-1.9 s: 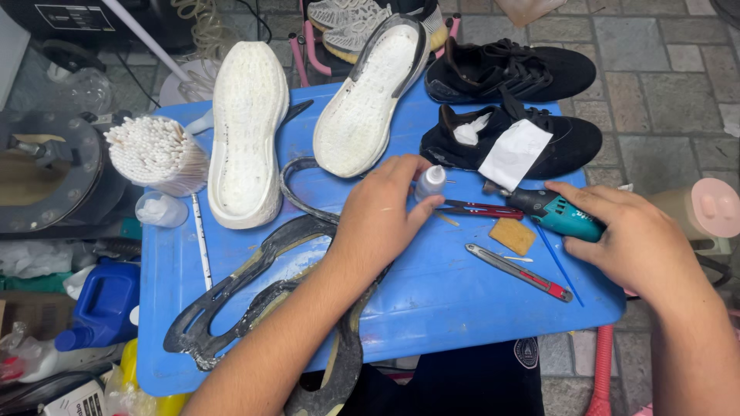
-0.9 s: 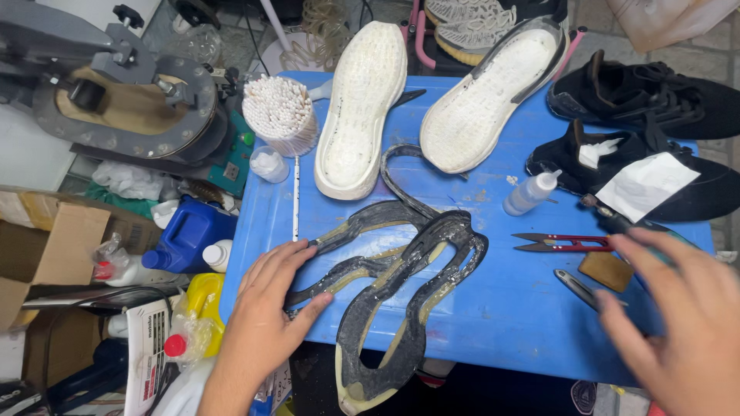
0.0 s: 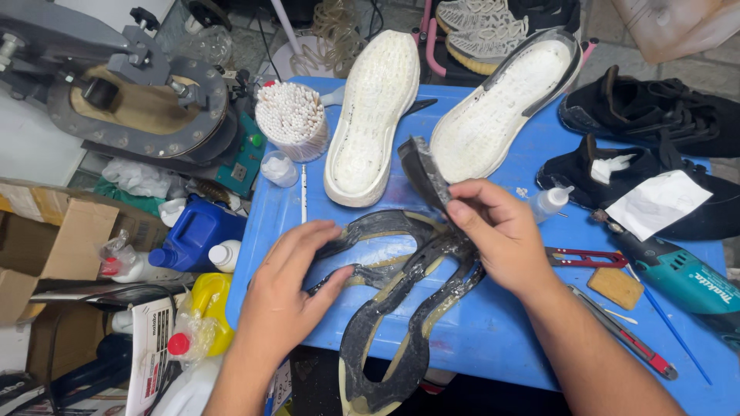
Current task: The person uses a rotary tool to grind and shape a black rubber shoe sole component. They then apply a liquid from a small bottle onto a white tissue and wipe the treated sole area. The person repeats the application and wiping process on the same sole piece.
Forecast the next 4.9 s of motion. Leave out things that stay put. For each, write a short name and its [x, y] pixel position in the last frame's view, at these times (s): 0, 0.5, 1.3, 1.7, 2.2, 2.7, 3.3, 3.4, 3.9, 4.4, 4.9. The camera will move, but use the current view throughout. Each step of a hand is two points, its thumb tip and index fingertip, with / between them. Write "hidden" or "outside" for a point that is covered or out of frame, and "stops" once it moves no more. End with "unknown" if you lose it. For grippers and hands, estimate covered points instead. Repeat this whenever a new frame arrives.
U-shaped black rubber heel piece: [425, 176] [426, 202] [426, 190] [403, 159] [360, 127] [278, 218] [331, 263] [330, 264] [304, 262] [613, 293] [381, 236]
black cut-out rubber outsole: [405, 318] [405, 318] [405, 318] [398, 298] [435, 316] [461, 127] [495, 105] stops
black cut-out rubber outsole: [364, 252] [364, 252] [364, 252] [364, 252] [364, 252] [364, 252] [364, 260] [364, 260] [353, 218] [402, 114] [392, 134]
left hand: [350, 271]/[336, 225] [406, 178]/[407, 143] [406, 199]/[417, 205] [369, 170]/[404, 159] [322, 151]/[363, 133] [304, 222]/[302, 179] [357, 296]/[345, 247] [355, 296]/[343, 250] [340, 268]/[304, 235] [396, 153]/[374, 111] [455, 270]/[455, 232]
right hand: [451, 207]/[444, 196] [457, 243]/[447, 239] [433, 251]/[431, 233] [440, 284]/[445, 252] [427, 387]/[400, 367] [478, 155]/[445, 119] [438, 190]/[436, 165] [443, 189]/[441, 166] [461, 207]/[463, 182] [572, 291]/[580, 274] [656, 285]/[692, 237]

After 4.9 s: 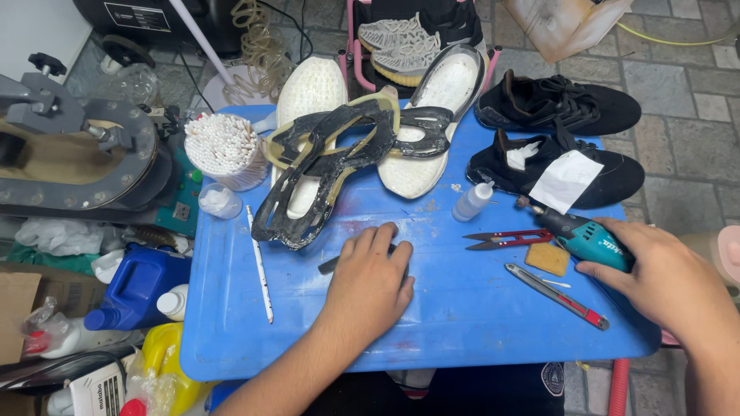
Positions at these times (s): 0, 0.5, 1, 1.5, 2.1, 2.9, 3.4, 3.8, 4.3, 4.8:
teal Makita rotary tool: [595, 243] [593, 336] [515, 364] [476, 330] [436, 261] [463, 268] [509, 320] [502, 319] [493, 308] [491, 301]
U-shaped black rubber heel piece: [333, 265] [371, 247] [371, 247] [371, 247] [371, 247] [391, 261] [385, 261] [381, 267] [395, 267] [393, 260]
left hand: [410, 285]/[405, 248] [457, 295]/[459, 258] [436, 303]/[449, 276] [396, 257]/[400, 246] [464, 361]/[426, 311] [381, 280]/[371, 256] [370, 261]/[390, 216] [375, 249]/[407, 228] [389, 269]/[420, 228] [390, 245]/[412, 221]
right hand: [584, 268]/[605, 222] [574, 373]/[569, 301] [529, 390]/[493, 344] [488, 312]/[432, 299] [448, 236]/[411, 215] [480, 259]/[436, 219] [506, 331]/[470, 281] [490, 351]/[471, 294] [478, 337]/[471, 280] [478, 325]/[470, 269]

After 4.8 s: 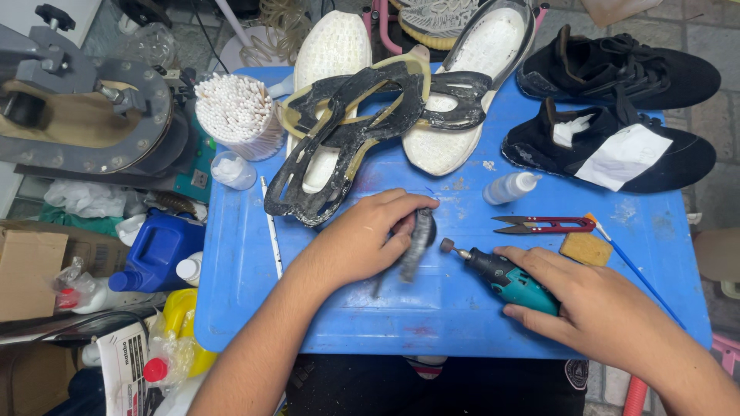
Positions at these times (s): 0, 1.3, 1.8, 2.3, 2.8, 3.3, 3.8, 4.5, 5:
teal Makita rotary tool: [523, 288] [510, 274] [506, 276] [503, 273] [502, 281] [501, 281] [502, 278] [497, 287] [494, 285]
U-shaped black rubber heel piece: [419, 240] [433, 246] [427, 246] stops
right hand: [507, 313]/[501, 253] [497, 302]/[487, 239] [497, 304]/[486, 241] [496, 300]/[483, 236] [496, 306]/[481, 243] [493, 305]/[477, 244] [495, 303]/[482, 241] [494, 310]/[476, 247] [489, 310]/[473, 249]

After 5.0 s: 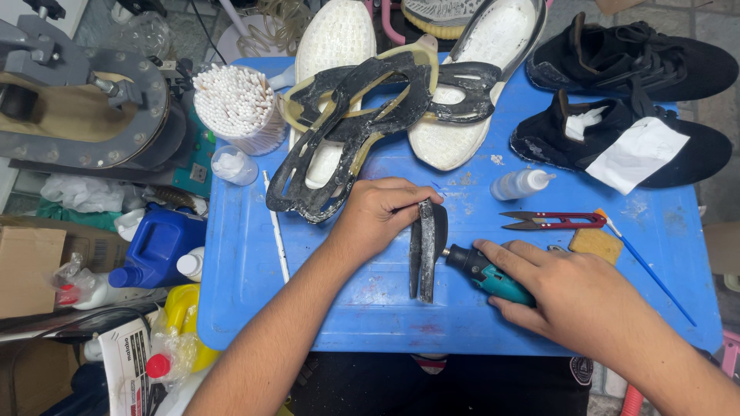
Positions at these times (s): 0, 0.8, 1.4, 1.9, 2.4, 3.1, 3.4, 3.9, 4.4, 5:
teal Makita rotary tool: [501, 282] [500, 286] [526, 291] [526, 282] [516, 275] [513, 279] [512, 283] [511, 280] stops
U-shaped black rubber heel piece: [428, 243] [425, 243] [415, 235] [432, 241] [448, 233] stops
right hand: [496, 308]/[479, 245] [499, 312]/[477, 247] [510, 322]/[492, 253] [510, 308]/[491, 237] [505, 298]/[485, 231] [498, 303]/[480, 237] [500, 309]/[478, 243] [497, 303]/[479, 238] stops

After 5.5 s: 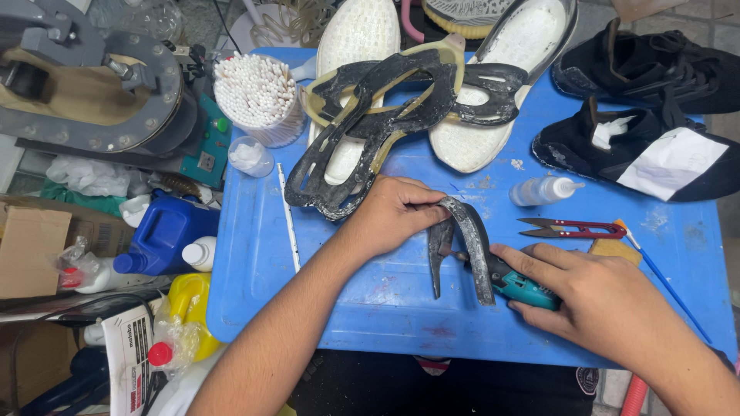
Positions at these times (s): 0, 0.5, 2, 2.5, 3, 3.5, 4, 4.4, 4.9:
teal Makita rotary tool: [526, 288] [524, 288] [651, 358] outside outside outside outside [701, 219] [677, 230]
U-shaped black rubber heel piece: [461, 235] [461, 235] [431, 243] [432, 233] [432, 233] [448, 240] [443, 237] [454, 249] [457, 246]
left hand: [446, 214]/[447, 199] [444, 213]/[446, 196] [398, 221]/[427, 182] outside/[605, 356] outside/[641, 382] [435, 252]/[465, 209] [460, 222]/[482, 200] [467, 233]/[476, 213] [446, 233]/[464, 223]
right hand: [515, 311]/[494, 245] [518, 310]/[495, 244] [638, 355]/[631, 277] outside/[727, 259] [693, 353]/outside [711, 311]/[729, 239] [673, 262]/[665, 195] [658, 257]/[655, 193] [646, 251]/[668, 197]

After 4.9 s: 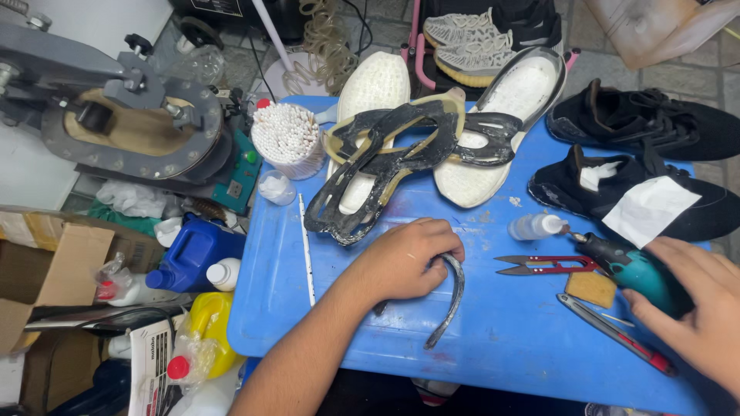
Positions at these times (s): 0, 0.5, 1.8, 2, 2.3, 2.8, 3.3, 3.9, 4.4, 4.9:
teal Makita rotary tool: [642, 275] [671, 277] stops
U-shaped black rubber heel piece: [451, 280] [437, 281] [459, 273] [459, 273] [465, 275] [500, 283] stops
small white tissue piece: hidden hidden [584, 177] [600, 166] [619, 175] [533, 236] [527, 244] [519, 248] [492, 232] [481, 226]
left hand: [439, 267]/[455, 259] [431, 253]/[446, 239] [437, 266]/[470, 249] [438, 270]/[466, 250] [455, 258]/[468, 231] [543, 255]/[533, 208] [504, 253]/[511, 233] [491, 248]/[500, 239] [482, 227]/[470, 216] [475, 222]/[469, 207]
right hand: [629, 293]/[647, 243] [515, 325]/[520, 314] [593, 178]/[597, 172] [629, 167]/[631, 167] [650, 192]/[656, 197] [552, 241]/[579, 236] [536, 249]/[563, 230] [535, 256]/[535, 245] [532, 253]/[544, 214] [549, 257]/[554, 217]

